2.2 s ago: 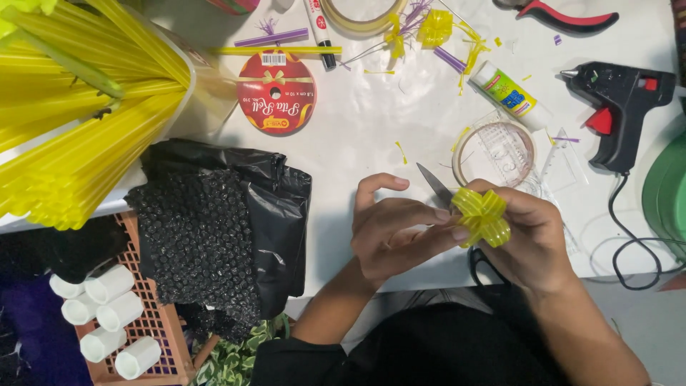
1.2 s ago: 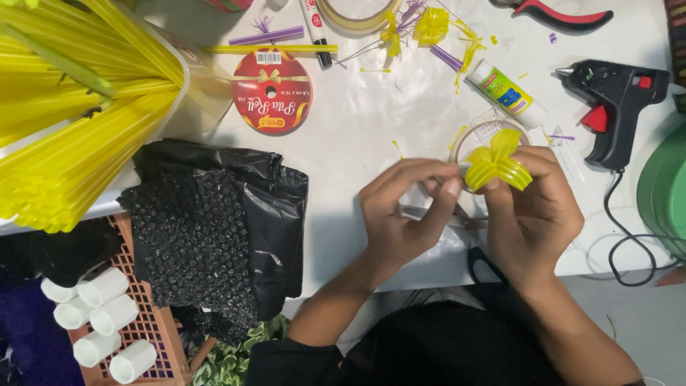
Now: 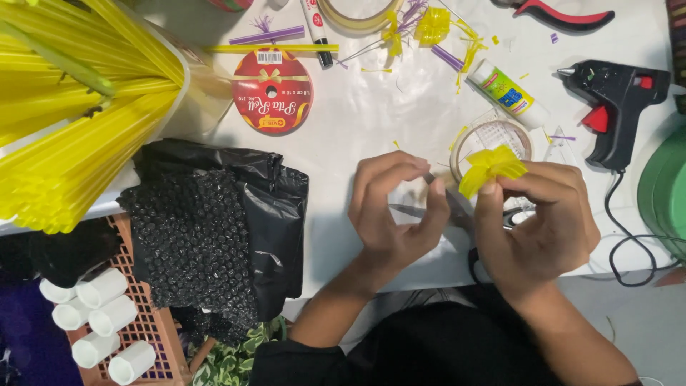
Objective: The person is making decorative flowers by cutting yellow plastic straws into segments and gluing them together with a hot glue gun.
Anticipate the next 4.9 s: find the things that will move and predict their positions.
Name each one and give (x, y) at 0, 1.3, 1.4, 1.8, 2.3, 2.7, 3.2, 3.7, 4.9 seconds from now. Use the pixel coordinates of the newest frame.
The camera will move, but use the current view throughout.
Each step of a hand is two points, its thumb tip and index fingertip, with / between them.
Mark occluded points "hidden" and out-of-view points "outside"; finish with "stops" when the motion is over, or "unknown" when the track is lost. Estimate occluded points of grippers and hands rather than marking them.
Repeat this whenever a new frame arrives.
yellow straw flower: (492, 168) (472, 166) (471, 166) (467, 165) (468, 164) (474, 168) (474, 171) (473, 172) (469, 180)
left hand: (439, 179)/(424, 170) (459, 207)/(447, 178) (455, 192)/(445, 175) (442, 175)/(437, 177) (437, 170)/(441, 172) (460, 173)/(462, 170) (445, 180)/(457, 177) (439, 179)/(455, 178) (440, 187)/(449, 183)
right hand: (496, 176)/(509, 183) (477, 174)/(487, 180) (475, 173)/(484, 181) (469, 177)/(474, 181) (468, 175)/(472, 184) (469, 180)/(475, 188) (467, 181)/(475, 190) (472, 184)/(480, 189) (468, 193)/(475, 190)

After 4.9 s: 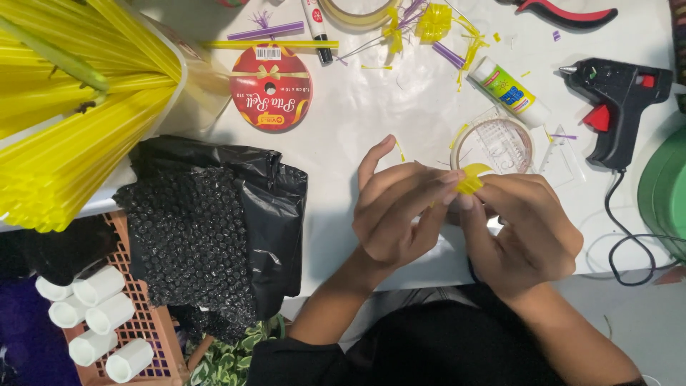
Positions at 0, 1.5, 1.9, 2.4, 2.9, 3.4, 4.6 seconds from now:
yellow straw flower: (471, 179) (482, 188) (467, 185) (454, 177) (452, 178) (448, 179) (445, 178)
black hot glue gun: (620, 98) (620, 98) (620, 98) (618, 96) (654, 84) (598, 188) (590, 185)
left hand: (442, 186)/(451, 182) (461, 200)/(454, 185) (448, 192)/(444, 187) (444, 193)/(430, 181) (435, 193)/(428, 188) (439, 196)/(425, 187) (438, 196)/(421, 187)
right hand: (469, 192)/(476, 189) (470, 184)/(486, 183) (478, 178)/(490, 173) (590, 125)/(633, 118) (645, 137)/(621, 134) (546, 198)/(590, 203) (561, 206)/(602, 182)

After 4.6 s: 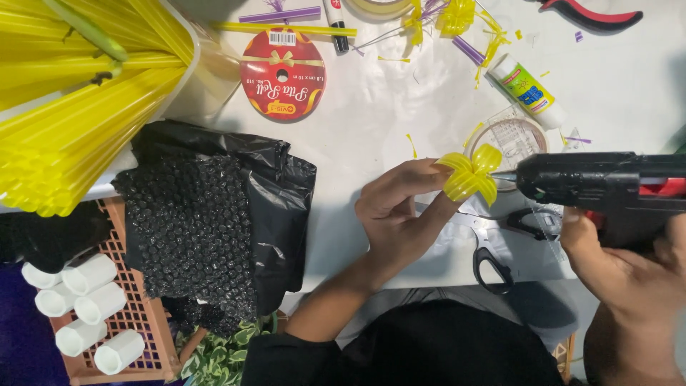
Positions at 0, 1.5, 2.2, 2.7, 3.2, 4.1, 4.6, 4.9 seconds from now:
yellow straw flower: (471, 175) (430, 158) (439, 162) (430, 153) (460, 156) (443, 159) (451, 162) (468, 172)
black hot glue gun: (611, 188) (649, 109) (659, 106) stops
left hand: (461, 193)/(445, 183) (427, 173)/(412, 167) (433, 176)/(420, 167) (422, 168)/(419, 161) (445, 171)/(444, 160) (435, 172)/(424, 163) (442, 176)/(432, 169) (455, 182)/(446, 179)
right hand: (577, 209)/(620, 186) (647, 135)/(641, 154) (495, 165)/(529, 122) unknown

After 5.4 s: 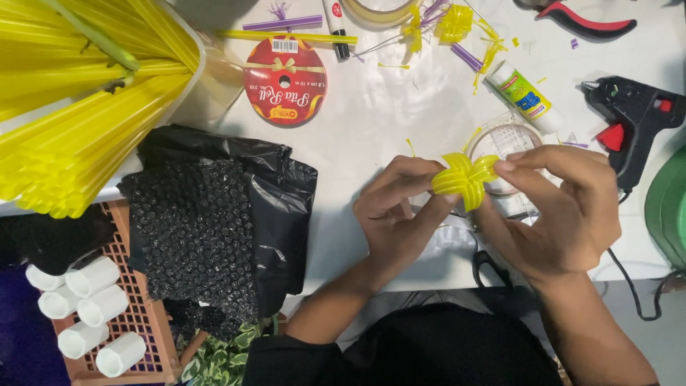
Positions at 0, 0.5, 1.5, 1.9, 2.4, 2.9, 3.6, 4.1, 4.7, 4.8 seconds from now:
left hand: (456, 191)/(442, 180) (448, 186)/(453, 176) (458, 183)/(460, 188) (459, 183)/(460, 188) (458, 183)/(460, 185) (456, 183)/(460, 186) (456, 184)/(461, 192) stops
right hand: (482, 176)/(507, 163) (502, 185)/(514, 187) (495, 202)/(507, 208) (496, 205)/(499, 212) (495, 204)/(503, 212) (489, 205)/(496, 214) (487, 203)/(497, 215) (487, 202)/(487, 216) stops

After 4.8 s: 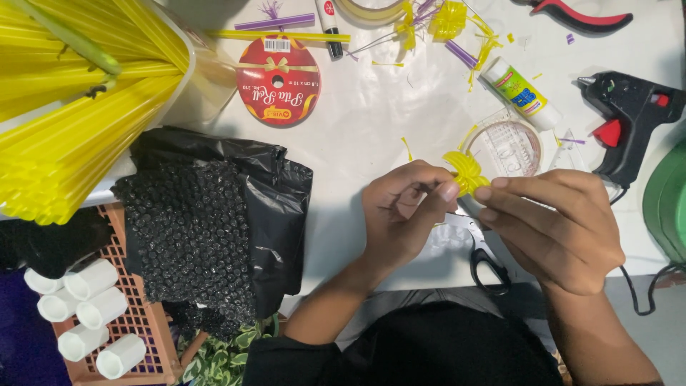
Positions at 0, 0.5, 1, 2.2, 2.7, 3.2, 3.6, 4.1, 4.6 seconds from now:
yellow straw flower: (465, 174) (469, 174) (462, 167) (485, 181) (484, 181) (476, 186) (485, 201) (494, 205) (488, 189)
left hand: (452, 187)/(455, 197) (447, 183)/(450, 186) (444, 178)/(444, 180) (469, 193)/(469, 192) (470, 192)/(470, 191) (450, 186)/(455, 191) (463, 196)/(465, 201) (473, 200)/(472, 201) (464, 188)/(467, 193)
right hand: (482, 205)/(484, 218) (505, 189)/(523, 203) (684, 150)/(637, 158) (497, 193)/(500, 200) (494, 193)/(499, 200) (545, 182)/(530, 199) (508, 192)/(498, 190) (509, 215)/(494, 177) (492, 228)/(514, 209)

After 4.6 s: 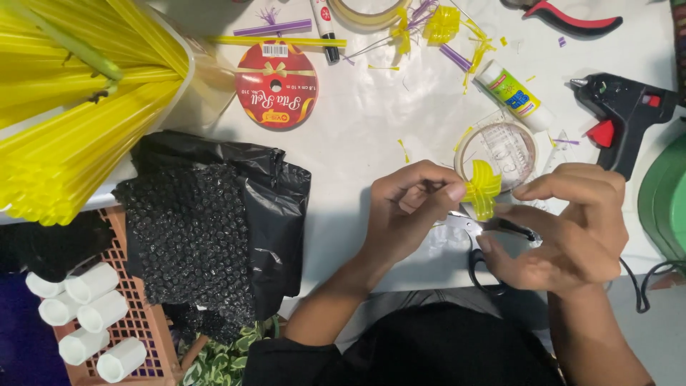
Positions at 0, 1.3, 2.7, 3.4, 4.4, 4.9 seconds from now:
yellow straw flower: (481, 189) (393, 151) (482, 187) stops
left hand: (458, 188)/(461, 193) (371, 167)/(382, 166) (464, 191)/(464, 191) stops
right hand: (486, 227)/(507, 208) outside (508, 188)/(512, 163) (521, 178)/(531, 152) (520, 175)/(533, 149) (518, 183)/(528, 155)

